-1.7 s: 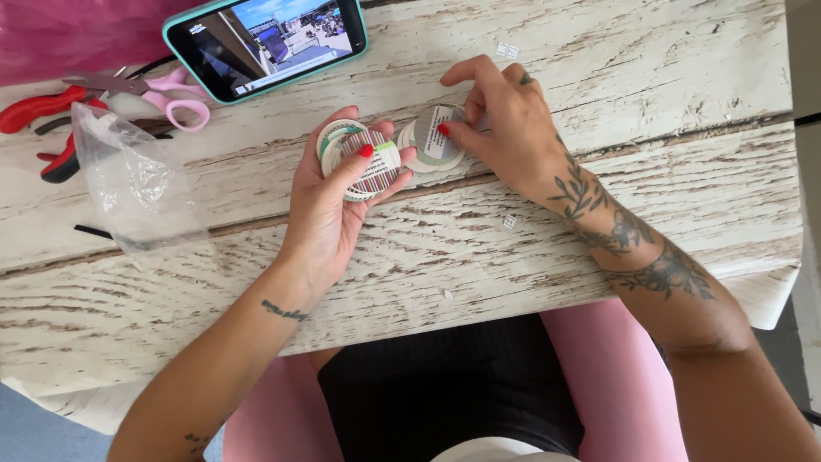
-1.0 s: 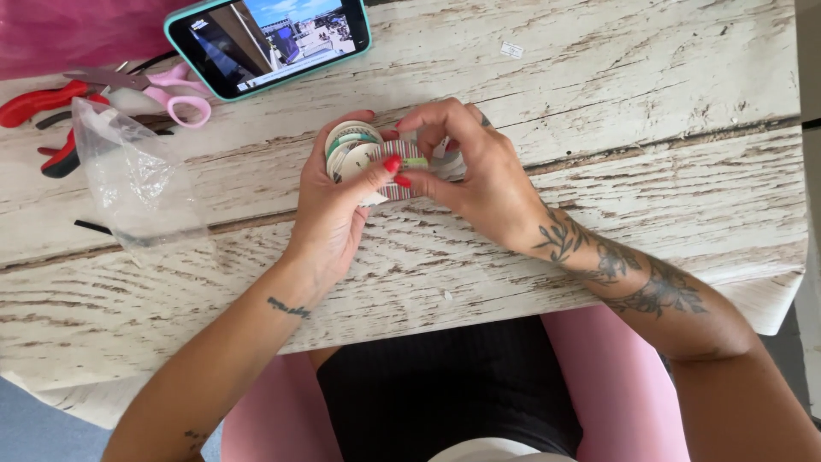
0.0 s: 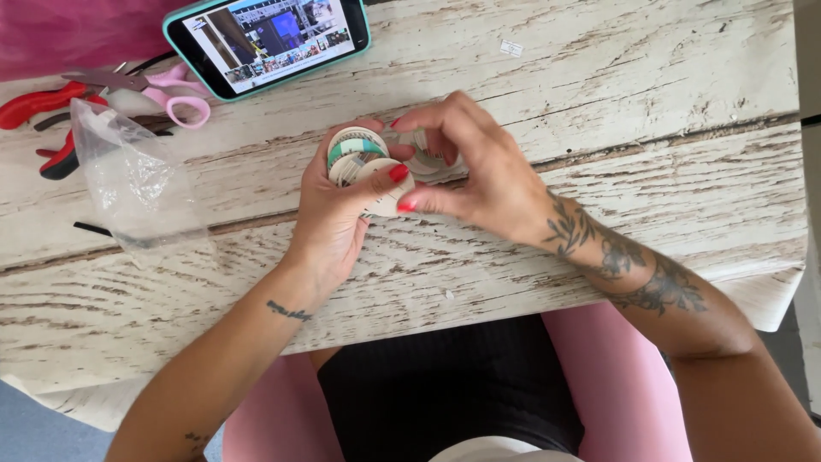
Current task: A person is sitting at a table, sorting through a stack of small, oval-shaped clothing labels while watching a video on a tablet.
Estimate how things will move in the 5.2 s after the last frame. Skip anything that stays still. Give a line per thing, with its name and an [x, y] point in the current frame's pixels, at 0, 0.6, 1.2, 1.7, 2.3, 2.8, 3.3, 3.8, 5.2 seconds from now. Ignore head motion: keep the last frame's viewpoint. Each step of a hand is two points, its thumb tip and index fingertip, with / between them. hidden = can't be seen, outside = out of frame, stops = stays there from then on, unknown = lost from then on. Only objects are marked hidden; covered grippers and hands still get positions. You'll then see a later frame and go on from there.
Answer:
stack of round paper labels: [358, 159] [369, 158] [362, 157] [360, 159] [349, 155] [334, 147] [353, 153] [364, 158] [358, 156]
white round label: [385, 187] [419, 155] [438, 131] hidden hidden hidden hidden hidden hidden
brown-striped round label: hidden [380, 165] [396, 147] [421, 146] [441, 119] [444, 117] hidden hidden hidden
white round label: hidden hidden hidden [401, 152] [409, 147] [400, 141] [422, 155] [440, 124] hidden
green-striped label with blue band: hidden hidden hidden [364, 167] [357, 163] [341, 151] [363, 155] [383, 157] [426, 137]
left hand: [403, 173]/[379, 131] [407, 169]/[389, 129] [384, 154]/[374, 121] [397, 166]/[377, 126] [388, 169]/[360, 122] [374, 157]/[342, 116] [395, 167]/[369, 128] [380, 153]/[377, 119] [397, 168]/[379, 127]
right hand: [404, 207]/[402, 128] [425, 150]/[418, 117] [445, 119]/[446, 84] [426, 134]/[424, 101] [441, 109]/[442, 79] [447, 104]/[446, 77] [423, 136]/[415, 109] [434, 104]/[439, 84] [417, 148]/[428, 90]

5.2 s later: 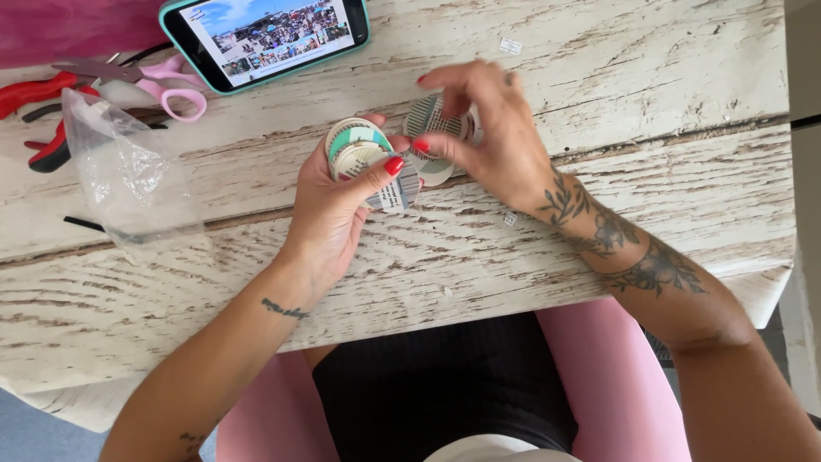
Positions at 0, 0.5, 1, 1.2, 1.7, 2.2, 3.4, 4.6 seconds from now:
stack of round paper labels: [359, 151] [365, 156] [363, 160] [361, 164] [374, 166] [362, 156] [368, 156] [357, 155]
grey-striped round label: [394, 186] [412, 153] [447, 116] [444, 120] hidden hidden hidden hidden
pale yellow label with pink band: [362, 167] [368, 170] [376, 174] [375, 178] [404, 166] [444, 102] hidden hidden
white round label: hidden hidden hidden hidden [382, 174] [379, 151] [447, 113] [436, 134]
white round label: hidden hidden hidden hidden hidden hidden [385, 159] [441, 107]
left hand: [399, 165]/[381, 123] [378, 142]/[381, 122] [390, 151]/[395, 130] [394, 158]/[393, 139] [398, 159]/[398, 139] [381, 148]/[383, 131] [392, 157]/[384, 136] [380, 147]/[370, 131]
right hand: [419, 145]/[431, 87] [408, 161]/[402, 123] [447, 111]/[439, 89] [429, 120]/[437, 74] [403, 176]/[399, 113] [446, 105]/[440, 67] [454, 104]/[442, 80] [450, 98]/[443, 73]

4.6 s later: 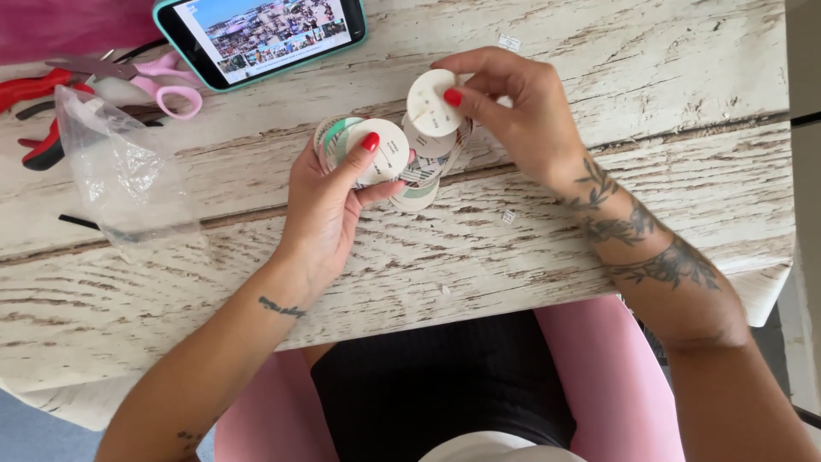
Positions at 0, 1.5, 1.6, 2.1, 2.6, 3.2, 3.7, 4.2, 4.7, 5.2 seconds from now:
stack of round paper labels: [351, 151] [339, 149] [346, 151] [350, 148] [346, 152] [331, 142] [349, 151] [335, 146] [346, 146] [349, 144]
white round label: [377, 150] [416, 131] hidden hidden hidden hidden hidden hidden hidden hidden
sage green and white label: hidden [388, 167] [393, 169] [436, 117] hidden hidden hidden hidden hidden hidden
dark green striped label: hidden [352, 158] [359, 160] [363, 156] [392, 161] [422, 137] hidden hidden hidden hidden
white round label: hidden hidden hidden hidden hidden [367, 150] [398, 150] [417, 141] hidden hidden
purple-striped round label: hidden hidden hidden hidden hidden hidden [356, 167] [350, 159] [385, 158] [411, 139]
teal round label: hidden hidden hidden hidden hidden hidden hidden [337, 144] [361, 143] [367, 138]
left hand: [374, 144]/[364, 127] [386, 156]/[361, 129] [391, 159]/[365, 129] [365, 147]/[358, 111] [396, 164]/[361, 119] [370, 148]/[349, 117] [366, 139]/[370, 129] [349, 143]/[339, 104] [385, 159]/[366, 129] [370, 144]/[361, 122]
right hand: [445, 94]/[438, 69] [418, 152]/[406, 109] [398, 185]/[398, 111] [445, 99]/[423, 82] [420, 149]/[397, 120] [422, 128]/[419, 95] [415, 148]/[403, 111] [427, 127]/[412, 110] [412, 165]/[394, 116] [427, 132]/[424, 78]

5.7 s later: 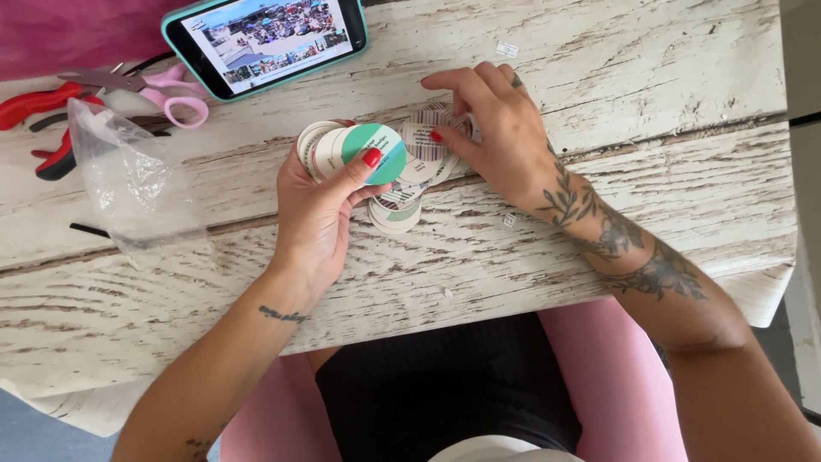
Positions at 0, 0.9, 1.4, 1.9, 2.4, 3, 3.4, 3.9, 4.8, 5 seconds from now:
stack of round paper labels: [335, 151] [320, 147] [353, 158] [346, 154] [367, 160] [341, 158] [368, 168] [343, 156] [343, 150] [341, 157]
teal round label: [375, 154] [423, 138] [421, 141] [420, 143] [420, 143] [420, 143] hidden hidden hidden hidden
white round label: hidden [364, 150] [401, 164] [429, 140] hidden hidden hidden hidden hidden hidden
white round label: hidden [332, 160] [357, 176] [368, 170] [407, 157] [428, 141] hidden hidden hidden hidden
dusty pink round label: hidden hidden hidden hidden [377, 176] [375, 171] [401, 168] [420, 142] hidden hidden
lilac-striped label with grey band: hidden hidden hidden hidden hidden [344, 167] [376, 181] [366, 157] [427, 138] [421, 144]
left hand: [374, 157]/[354, 131] [361, 148]/[326, 118] [398, 164]/[375, 141] [382, 157]/[364, 136] [381, 156]/[382, 133] [379, 152]/[359, 143] [390, 152]/[392, 144] [374, 153]/[374, 134] [349, 142]/[362, 114] [369, 148]/[369, 133]
right hand: [442, 127]/[430, 84] [433, 131]/[424, 104] [412, 164]/[400, 125] [431, 117]/[420, 98] [417, 151]/[416, 105] [430, 129]/[426, 90] [411, 162]/[406, 118] [429, 136]/[420, 101] [432, 130]/[423, 103] [416, 139]/[413, 112]

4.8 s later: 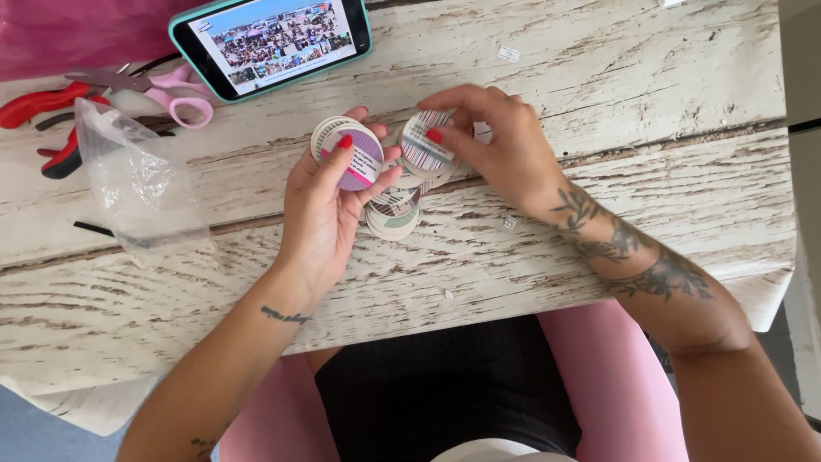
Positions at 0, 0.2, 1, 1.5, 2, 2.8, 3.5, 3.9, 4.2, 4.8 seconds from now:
stack of round paper labels: [345, 151] [343, 158] [345, 156] [355, 164] [329, 146] [320, 151] [346, 157] [338, 170] [368, 175] [358, 155]
purple label with pink band: [355, 159] [364, 163] [435, 137] [446, 110] stops
white round label: hidden hidden [379, 151] [403, 170] [432, 136] hidden hidden hidden hidden hidden
pale yellow label with pink band: hidden hidden hidden [360, 168] [348, 149] [429, 138] hidden hidden hidden hidden
white round label: hidden hidden hidden hidden hidden [362, 151] [421, 132] [435, 142] hidden hidden
green-striped round label: hidden hidden hidden hidden hidden [321, 155] [350, 161] [367, 171] [400, 176] [429, 151]
blue-striped round label: hidden hidden hidden hidden hidden hidden hidden hidden [370, 179] [367, 154]
left hand: [351, 144]/[364, 116] [371, 150]/[371, 135] [369, 150]/[364, 134] [395, 166]/[382, 149] [341, 136]/[341, 108] [350, 142]/[337, 127] [350, 142]/[363, 123] [377, 158]/[357, 155] [397, 167]/[392, 155] [373, 156]/[382, 126]
right hand: [433, 133]/[424, 106] [418, 141]/[415, 114] [434, 141]/[427, 98] [444, 149]/[413, 133] [439, 128]/[428, 97] [441, 122]/[430, 99] [430, 130]/[424, 97] [425, 136]/[420, 100] [410, 183]/[399, 134] [430, 134]/[421, 109]

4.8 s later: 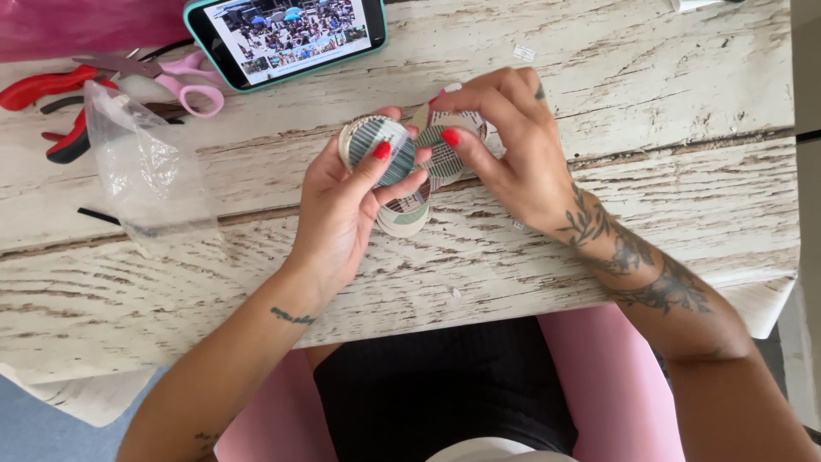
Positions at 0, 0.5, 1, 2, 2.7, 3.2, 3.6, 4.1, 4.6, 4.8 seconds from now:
stack of round paper labels: [373, 150] [393, 181] [379, 159] [346, 154] [337, 151] [369, 160] [362, 161] [352, 153] stops
blue-striped round label: [381, 150] [411, 177] [444, 144] [437, 163] [437, 163] hidden hidden hidden hidden hidden
brown-striped round label: hidden hidden [381, 160] [428, 127] stops
grey-green patterned label: hidden hidden hidden [373, 170] [431, 153] hidden hidden hidden hidden hidden
white round label: hidden hidden hidden [343, 151] [362, 159] [430, 160] [425, 150] [425, 150] hidden hidden
white round label: hidden hidden hidden hidden hidden [370, 160] [391, 177] [433, 154] hidden hidden
white round label: hidden hidden hidden hidden hidden hidden [361, 161] [370, 163] [423, 159] [431, 151]
white round label: hidden hidden hidden hidden hidden hidden hidden [348, 151] [358, 156] [373, 164]
left hand: [389, 151]/[398, 121] [439, 197]/[420, 177] [377, 143]/[393, 119] [380, 142]/[357, 125] [365, 135]/[340, 123] [364, 135]/[380, 134] [414, 169]/[381, 143] [373, 135]/[367, 134] [352, 124]/[372, 127] [376, 135]/[371, 130]
right hand: [448, 132]/[439, 105] [429, 194]/[416, 155] [458, 124]/[450, 89] [434, 141]/[441, 95] [449, 151]/[436, 106] [433, 164]/[432, 98] [424, 189]/[420, 118] [435, 144]/[448, 95] [430, 167]/[431, 88] [423, 181]/[434, 93]

